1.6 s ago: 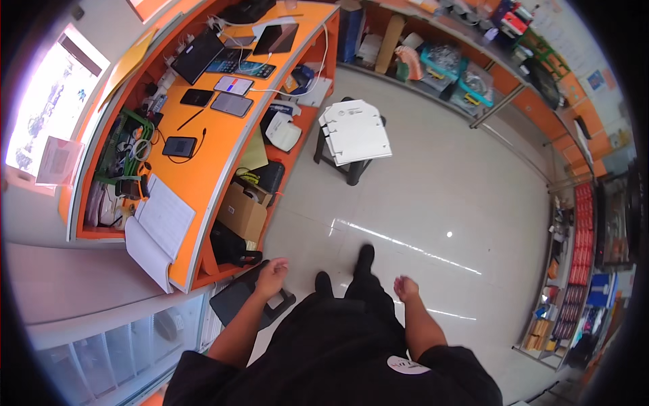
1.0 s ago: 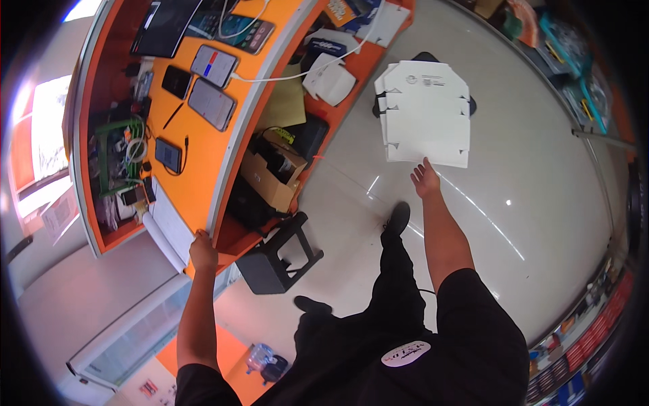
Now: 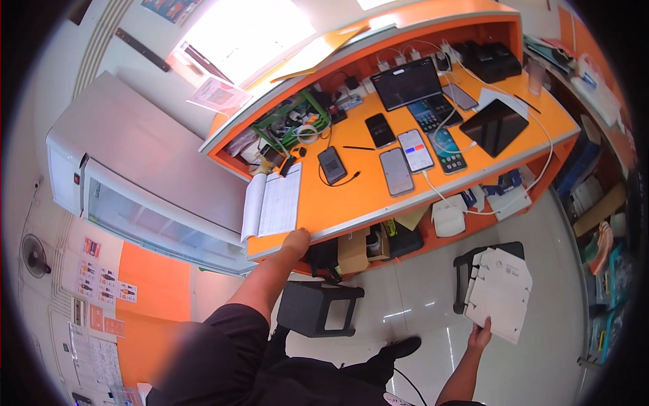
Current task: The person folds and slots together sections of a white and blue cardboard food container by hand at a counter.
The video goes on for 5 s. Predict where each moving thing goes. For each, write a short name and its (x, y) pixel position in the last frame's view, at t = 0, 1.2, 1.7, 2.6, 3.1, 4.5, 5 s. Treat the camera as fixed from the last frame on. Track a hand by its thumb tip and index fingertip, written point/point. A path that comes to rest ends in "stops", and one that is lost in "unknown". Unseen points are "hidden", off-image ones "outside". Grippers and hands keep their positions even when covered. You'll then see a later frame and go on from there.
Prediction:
stack of flat white cardboard box blanks: (499, 292) (395, 204) (306, 210) (271, 199) (270, 197) (286, 219) (289, 219)
left hand: (303, 241)/(303, 240) (315, 241)/(316, 237) (279, 243)/(304, 225) (257, 211)/(249, 191) (257, 211)/(254, 204) (277, 225)/(278, 235) (277, 230)/(282, 233)
right hand: (490, 317)/(488, 313) (415, 285)/(429, 260) (316, 312)/(334, 295) (305, 209)/(314, 196) (305, 206)/(313, 199) (323, 226)/(344, 216) (322, 225)/(342, 215)

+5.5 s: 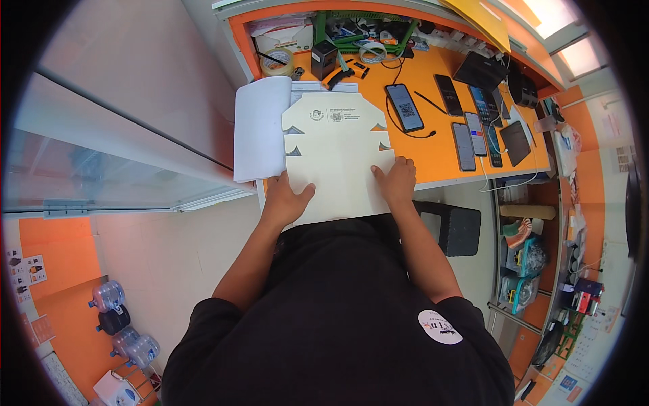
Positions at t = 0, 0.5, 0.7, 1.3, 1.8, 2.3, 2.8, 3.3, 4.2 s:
stack of flat white cardboard box blanks: (339, 157) (339, 157) (338, 157) (338, 156) (340, 155) (360, 138) (344, 196) (344, 196) (344, 160)
left hand: (313, 189)/(289, 174) (313, 187)/(287, 169) (314, 185)/(290, 173) (317, 185)/(294, 172) (301, 177)/(295, 167) (314, 176)/(295, 156) (322, 174)/(298, 157) (306, 147)/(288, 134) (310, 172)/(296, 169)
right hand: (375, 171)/(398, 163) (374, 170)/(396, 164) (375, 170)/(396, 164) (374, 169)/(396, 164) (377, 169)/(396, 157) (398, 170)/(407, 152) (420, 165)/(426, 144) (393, 150)/(401, 142) (385, 174)/(394, 170)

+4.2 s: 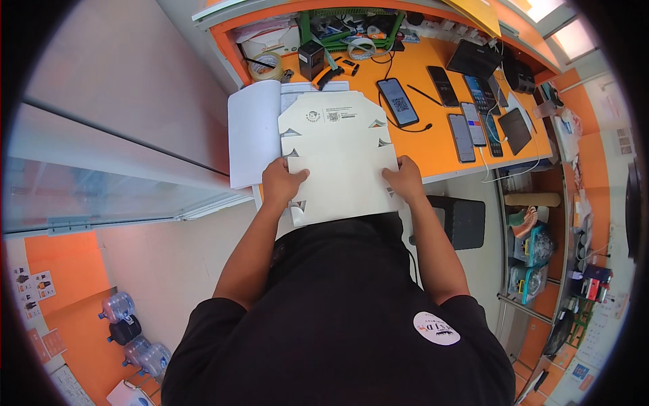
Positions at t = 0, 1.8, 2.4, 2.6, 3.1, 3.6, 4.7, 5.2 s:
left hand: (307, 174)/(293, 172) (313, 171)/(318, 170) (307, 170)/(296, 162) (302, 173)/(283, 171) (297, 161)/(292, 167) (298, 167)/(281, 161) (318, 190)/(320, 183) (326, 206)/(343, 190)
right hand: (384, 172)/(392, 166) (372, 176)/(375, 168) (376, 174)/(387, 169) (376, 173)/(388, 165) (356, 220)/(362, 192) (359, 211)/(352, 198) (350, 187)/(347, 182) (388, 202)/(403, 192)

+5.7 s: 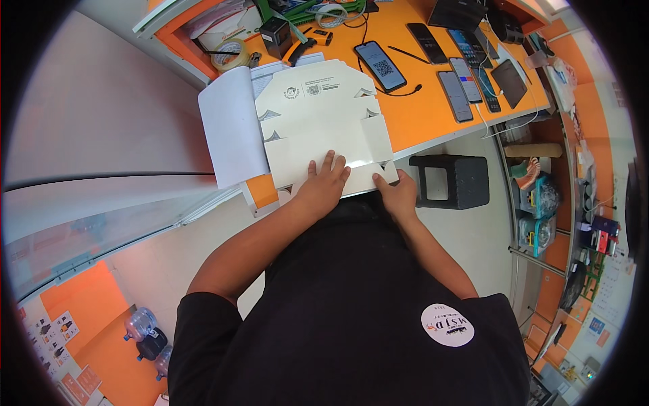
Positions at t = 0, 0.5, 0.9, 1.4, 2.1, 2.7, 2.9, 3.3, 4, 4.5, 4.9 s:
left hand: (334, 186)/(343, 167) (337, 186)/(342, 166) (327, 201)/(334, 173) (291, 190)/(293, 197) (285, 185)/(276, 182) (277, 186)/(270, 180) (279, 188)/(272, 182) (284, 191)/(274, 185) (319, 195)/(316, 189) (290, 195)/(275, 184) (288, 196)/(278, 192)
right hand: (376, 176)/(385, 172) (364, 188)/(365, 183) (380, 173)/(385, 171) (380, 169)/(380, 171) (370, 175)/(374, 166) (374, 180)/(376, 161) (372, 186)/(377, 162) (329, 205)/(319, 182) (321, 192)/(311, 176) (324, 158)/(322, 141) (334, 83)/(339, 60)

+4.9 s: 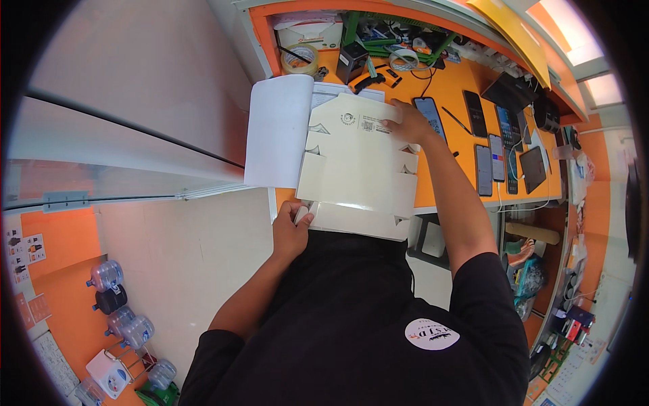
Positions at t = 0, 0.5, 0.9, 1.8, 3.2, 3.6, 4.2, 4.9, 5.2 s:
white and blue cardboard food container: (358, 165) (359, 168) (365, 166) (374, 165) (363, 168) (359, 169) (364, 165) stops
left hand: (309, 215)/(301, 208) (308, 227)/(301, 227) (306, 225)/(297, 222) (322, 154)/(294, 134) (343, 145)/(338, 143) (327, 148)/(319, 140) (332, 141)/(323, 132) (334, 207)/(315, 175) (337, 207)/(317, 174)
right hand: (384, 125)/(395, 104) (430, 148)/(435, 149) (418, 167)/(411, 168) (431, 175)/(431, 170) (393, 163)/(403, 160) (394, 162)/(399, 159) (402, 154)/(408, 150) (398, 195)/(415, 181) (405, 193)/(409, 187)

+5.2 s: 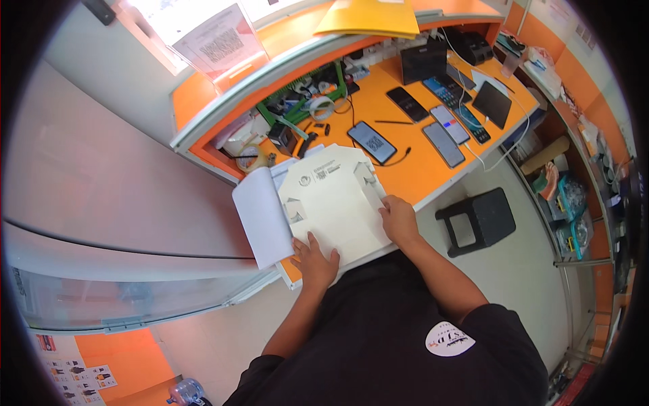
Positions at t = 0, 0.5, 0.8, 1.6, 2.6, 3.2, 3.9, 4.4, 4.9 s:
white and blue cardboard food container: (336, 206) (315, 186) (309, 180) (316, 188) (322, 200) (341, 187) (354, 193) (332, 214) (333, 216)
left hand: (335, 253)/(308, 235) (344, 214)/(347, 212) (330, 200)/(333, 194) (340, 208)/(346, 200) (348, 224)/(350, 208) (346, 209)/(358, 215) (322, 246)/(348, 237) (342, 242)/(343, 237) (348, 234)/(350, 232)
right hand: (382, 210)/(383, 203) (355, 229)/(356, 224) (368, 236)/(368, 211) (369, 233)/(361, 221) (372, 234)/(365, 208) (370, 228)/(362, 212) (429, 186)/(414, 178) (378, 243)/(377, 234) (375, 232)/(378, 218)

